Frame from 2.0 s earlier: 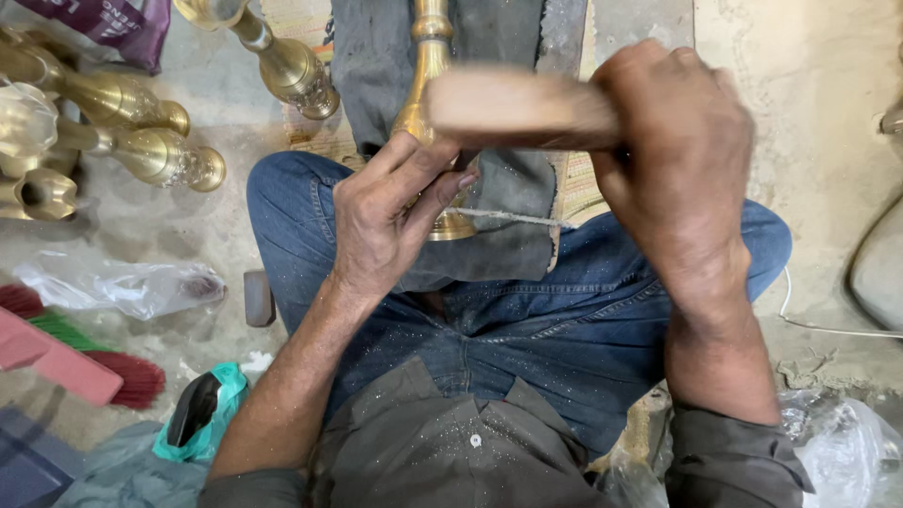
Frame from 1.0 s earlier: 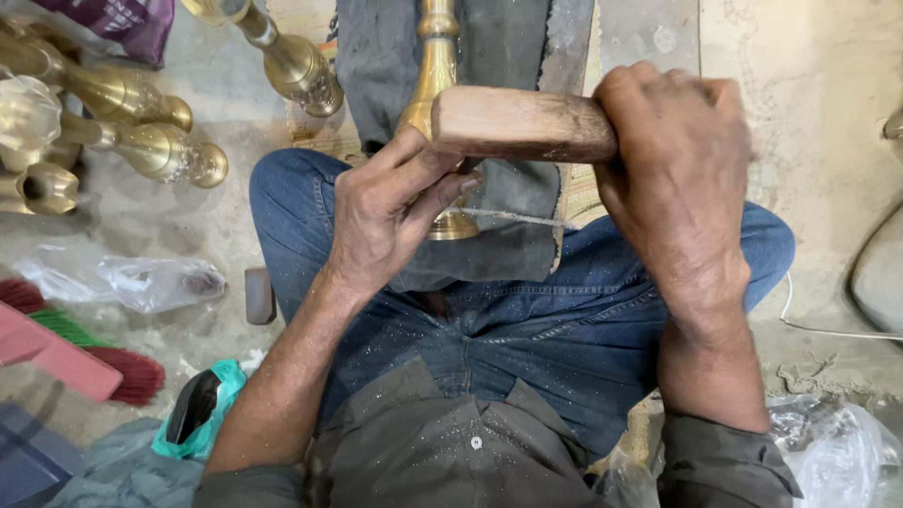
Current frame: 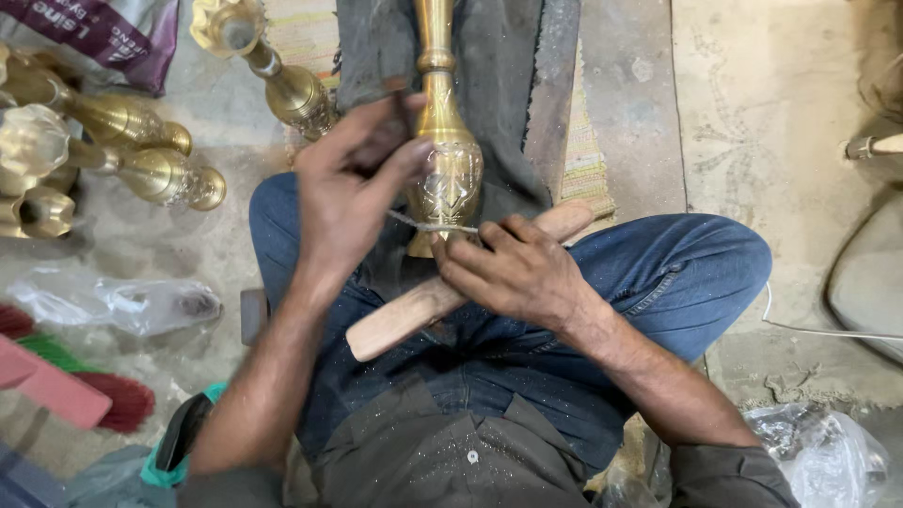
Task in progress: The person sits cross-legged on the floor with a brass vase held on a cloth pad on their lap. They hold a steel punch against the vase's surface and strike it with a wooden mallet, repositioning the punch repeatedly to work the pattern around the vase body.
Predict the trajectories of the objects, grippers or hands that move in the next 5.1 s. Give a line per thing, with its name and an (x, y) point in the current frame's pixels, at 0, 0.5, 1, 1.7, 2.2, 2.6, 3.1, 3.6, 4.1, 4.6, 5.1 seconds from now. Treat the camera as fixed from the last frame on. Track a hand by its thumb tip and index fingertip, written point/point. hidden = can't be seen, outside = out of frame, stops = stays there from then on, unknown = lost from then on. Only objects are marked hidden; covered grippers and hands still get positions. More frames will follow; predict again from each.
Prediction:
wooden mallet: (466, 282) (608, 89) (652, 120) (616, 207) (603, 199) (602, 190) (660, 95) (604, 56) (631, 29) (583, 43) (615, 35)
steel punch: (399, 116) (508, 110) (523, 135) (521, 169) (522, 174) (515, 164) (501, 119) (470, 86) (456, 92) (458, 100) (460, 101)
engraved brass vase: (442, 134) (461, 160) stops
left hand: (424, 143)/(417, 92) (494, 148)/(510, 102) (499, 165)/(523, 121) (499, 185)/(525, 153) (491, 185)/(518, 161) (488, 183)/(517, 151) (489, 158)/(508, 110) (473, 125)/(464, 72) (468, 129)/(456, 78) (474, 132)/(465, 81) (474, 139)/(467, 90)
right hand: (467, 266)/(444, 241) (579, 143)/(619, 108) (592, 145)/(633, 118) (608, 155)/(621, 165) (598, 159)/(614, 171) (592, 174)/(636, 158) (610, 145)/(638, 136) (635, 84)/(645, 53) (602, 65)/(605, 62) (612, 61)/(628, 56) (602, 61)/(621, 43)

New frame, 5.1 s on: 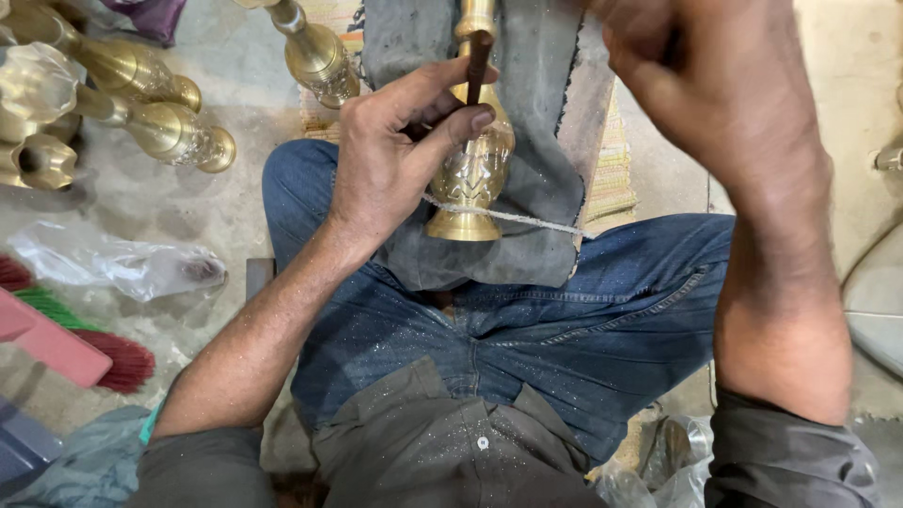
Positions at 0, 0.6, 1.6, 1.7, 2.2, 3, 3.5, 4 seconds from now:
wooden mallet: (642, 21) (492, 196) (485, 229) (491, 224) (576, 58) (603, 16) (580, 24) (608, 61)
steel punch: (476, 78) (361, 100) (401, 127) (412, 121) (444, 126) (443, 126) (449, 125) (456, 128)
engraved brass vase: (473, 141) (473, 141) (469, 103) (469, 114) stops
left hand: (487, 119)/(484, 67) (387, 114)/(375, 79) (424, 139)/(411, 105) (435, 143)/(420, 100) (464, 144)/(435, 102) (463, 144)/(433, 102) (467, 143)/(443, 101) (473, 146)/(447, 104)
right hand: (625, 48)/(648, 30) (507, 213)/(521, 167) (489, 248)/(507, 215) (502, 254)/(523, 216) (605, 79)/(603, 38) (645, 54)/(629, 25) (674, 74)/(659, 60) (653, 79)/(650, 56)

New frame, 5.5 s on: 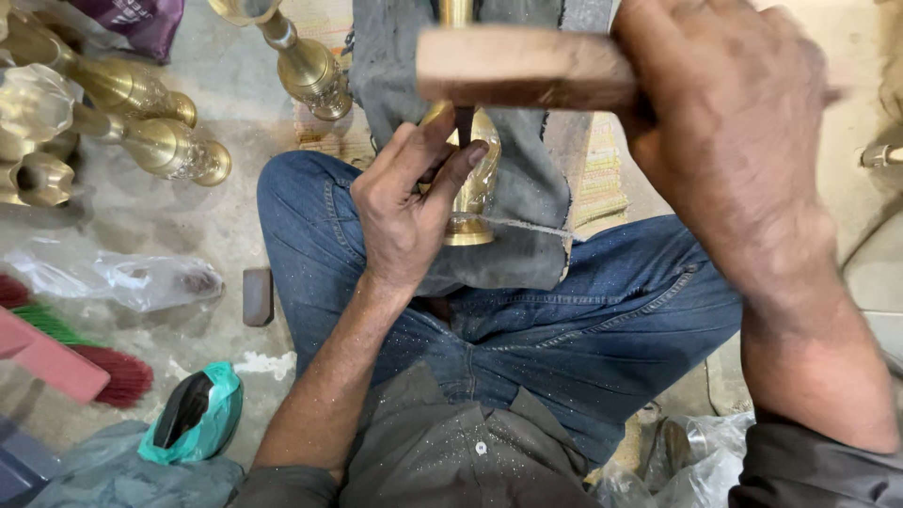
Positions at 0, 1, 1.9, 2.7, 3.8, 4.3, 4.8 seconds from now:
wooden mallet: (600, 73) (596, 89) (601, 93) (596, 96) (485, 102) (574, 106) (585, 104)
steel punch: (464, 130) (469, 137) (470, 139) (472, 141) (366, 37) (477, 135) (486, 145)
engraved brass vase: (471, 133) (471, 133) (471, 133) (471, 133) (449, 127) (445, 104) (445, 104)
left hand: (481, 152)/(458, 105) (484, 152)/(467, 117) (484, 156)/(476, 123) (484, 162)/(477, 122) (366, 18)/outside (476, 166)/(478, 116) (483, 182)/(485, 138)
right hand: (634, 75)/(632, 39) (610, 100)/(632, 77) (617, 96)/(633, 81) (604, 103)/(629, 81) (470, 165)/(505, 138) (560, 159)/(601, 112) (602, 133)/(623, 94)

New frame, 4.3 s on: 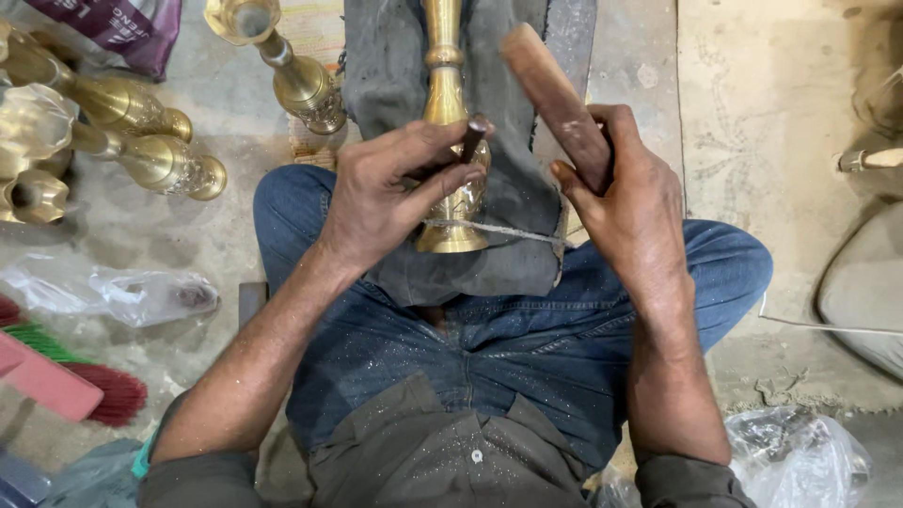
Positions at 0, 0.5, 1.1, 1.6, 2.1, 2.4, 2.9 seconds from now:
wooden mallet: (564, 116) (575, 114) (567, 109) (572, 127) (622, 114) (572, 128) (583, 123)
left hand: (469, 176)/(471, 127) (476, 192)/(477, 148) (470, 189)/(473, 144) (473, 183)/(474, 138) (469, 185)/(475, 135) (470, 184)/(477, 133) (472, 181)/(483, 126)
right hand: (552, 168)/(591, 122) (592, 142)/(612, 104) (601, 137)/(613, 128) (594, 138)/(613, 122) (581, 131)/(628, 125) (600, 154)/(619, 138) (587, 131)/(620, 119)

